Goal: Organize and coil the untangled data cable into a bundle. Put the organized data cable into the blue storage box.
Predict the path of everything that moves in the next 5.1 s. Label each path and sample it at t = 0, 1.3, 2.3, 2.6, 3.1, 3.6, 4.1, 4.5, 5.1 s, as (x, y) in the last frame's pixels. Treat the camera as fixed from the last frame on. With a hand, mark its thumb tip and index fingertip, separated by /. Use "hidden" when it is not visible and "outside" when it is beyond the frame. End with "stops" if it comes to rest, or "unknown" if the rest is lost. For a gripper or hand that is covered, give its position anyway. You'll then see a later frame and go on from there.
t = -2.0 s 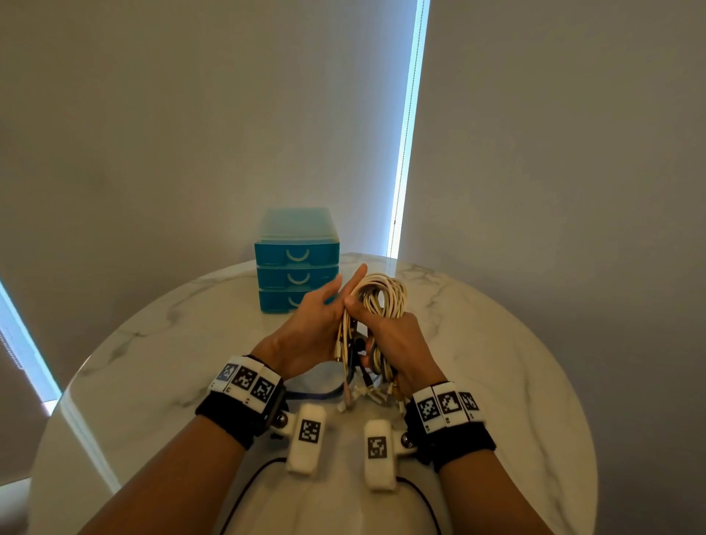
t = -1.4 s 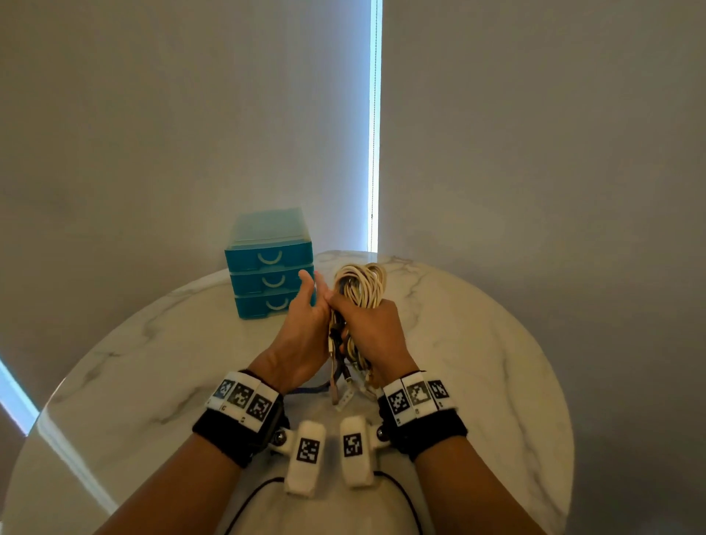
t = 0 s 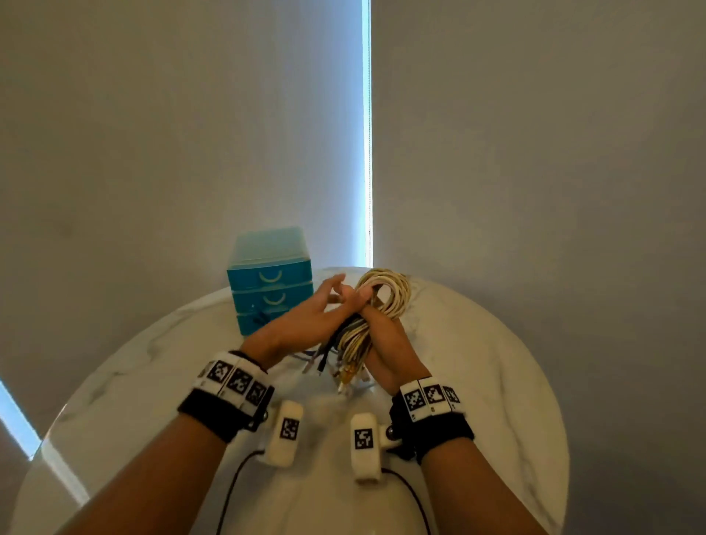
bundle of white and black data cables: (364, 323) (399, 319) (365, 323) (366, 325) (338, 350) (357, 339) (350, 345) (357, 337) (365, 335)
left hand: (370, 292)/(352, 266) (341, 341)/(348, 348) (348, 335)/(330, 357) (354, 321)/(332, 345) (336, 287)/(327, 317) (329, 293)/(332, 300) (339, 312)/(342, 297) (323, 300)/(323, 304) (339, 259)/(330, 247)
right hand: (348, 291)/(339, 290) (380, 283)/(387, 298) (332, 304)/(353, 325) (337, 294)/(337, 313) (312, 326)/(306, 340) (328, 326)/(329, 335) (311, 338)/(316, 338) (331, 333)/(331, 340) (349, 325)/(343, 317)

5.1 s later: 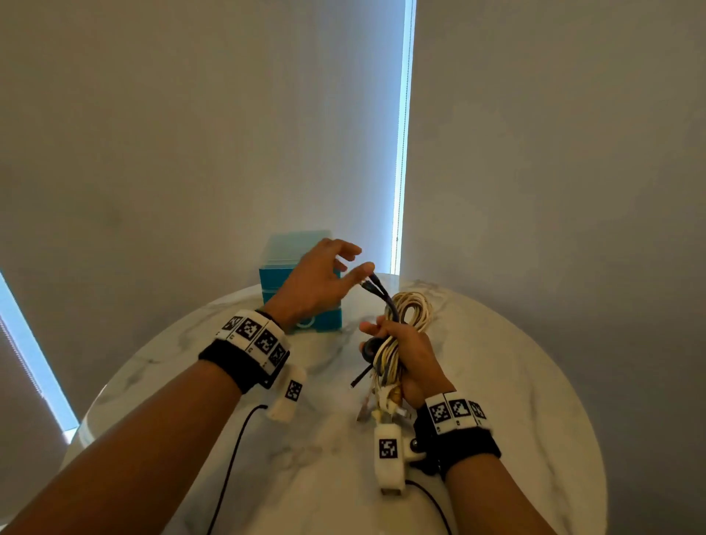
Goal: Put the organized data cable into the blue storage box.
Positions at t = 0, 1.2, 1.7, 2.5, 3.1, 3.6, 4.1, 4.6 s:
bundle of white and black data cables: (393, 344) (366, 348) (370, 351) (399, 229) (315, 292) (307, 301) (296, 302) (321, 303)
blue plastic drawer with white handle: (280, 276) (314, 290) (318, 315) (261, 323) (256, 330) (251, 334) (251, 341) (270, 336)
left hand: (372, 265)/(363, 253) (303, 279)/(290, 280) (266, 298)/(276, 287) (274, 284)/(299, 300) (267, 287)/(298, 298) (270, 288)/(302, 295) (274, 288)/(303, 291) (290, 291)/(303, 290)
right hand: (377, 332)/(371, 324) (361, 334)/(347, 323) (359, 325)/(345, 323) (375, 228)/(368, 233) (310, 305)/(321, 298) (315, 310)/(322, 296) (311, 304)/(314, 295) (283, 308)/(314, 309)

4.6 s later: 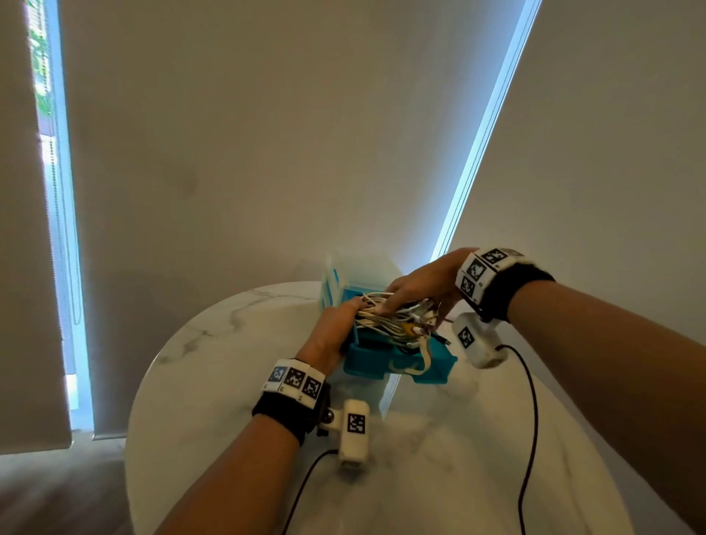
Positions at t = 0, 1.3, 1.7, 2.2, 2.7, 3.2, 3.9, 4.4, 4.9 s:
bundle of white and black data cables: (395, 321) (385, 325) (392, 326) (395, 320) (391, 316) (394, 311) (384, 306) (384, 305) (378, 297)
blue plastic drawer with white handle: (395, 347) (389, 350) (396, 348) (399, 345) (396, 341) (395, 333) (388, 326) (388, 326) (380, 317)
left hand: (367, 303)/(374, 304) (379, 316)/(381, 314) (396, 304)/(393, 311) (386, 324)/(388, 312) (387, 322)/(378, 315) (382, 263)/(351, 231) (377, 296)/(372, 270) (381, 295)/(374, 270) (369, 300)/(374, 269)
right hand: (369, 319)/(386, 325) (384, 296)/(416, 303) (402, 317)/(415, 306) (426, 345)/(417, 326) (419, 347)/(414, 306) (412, 369)/(401, 312) (391, 347)/(400, 292) (390, 342)/(396, 290) (380, 332)/(387, 287)

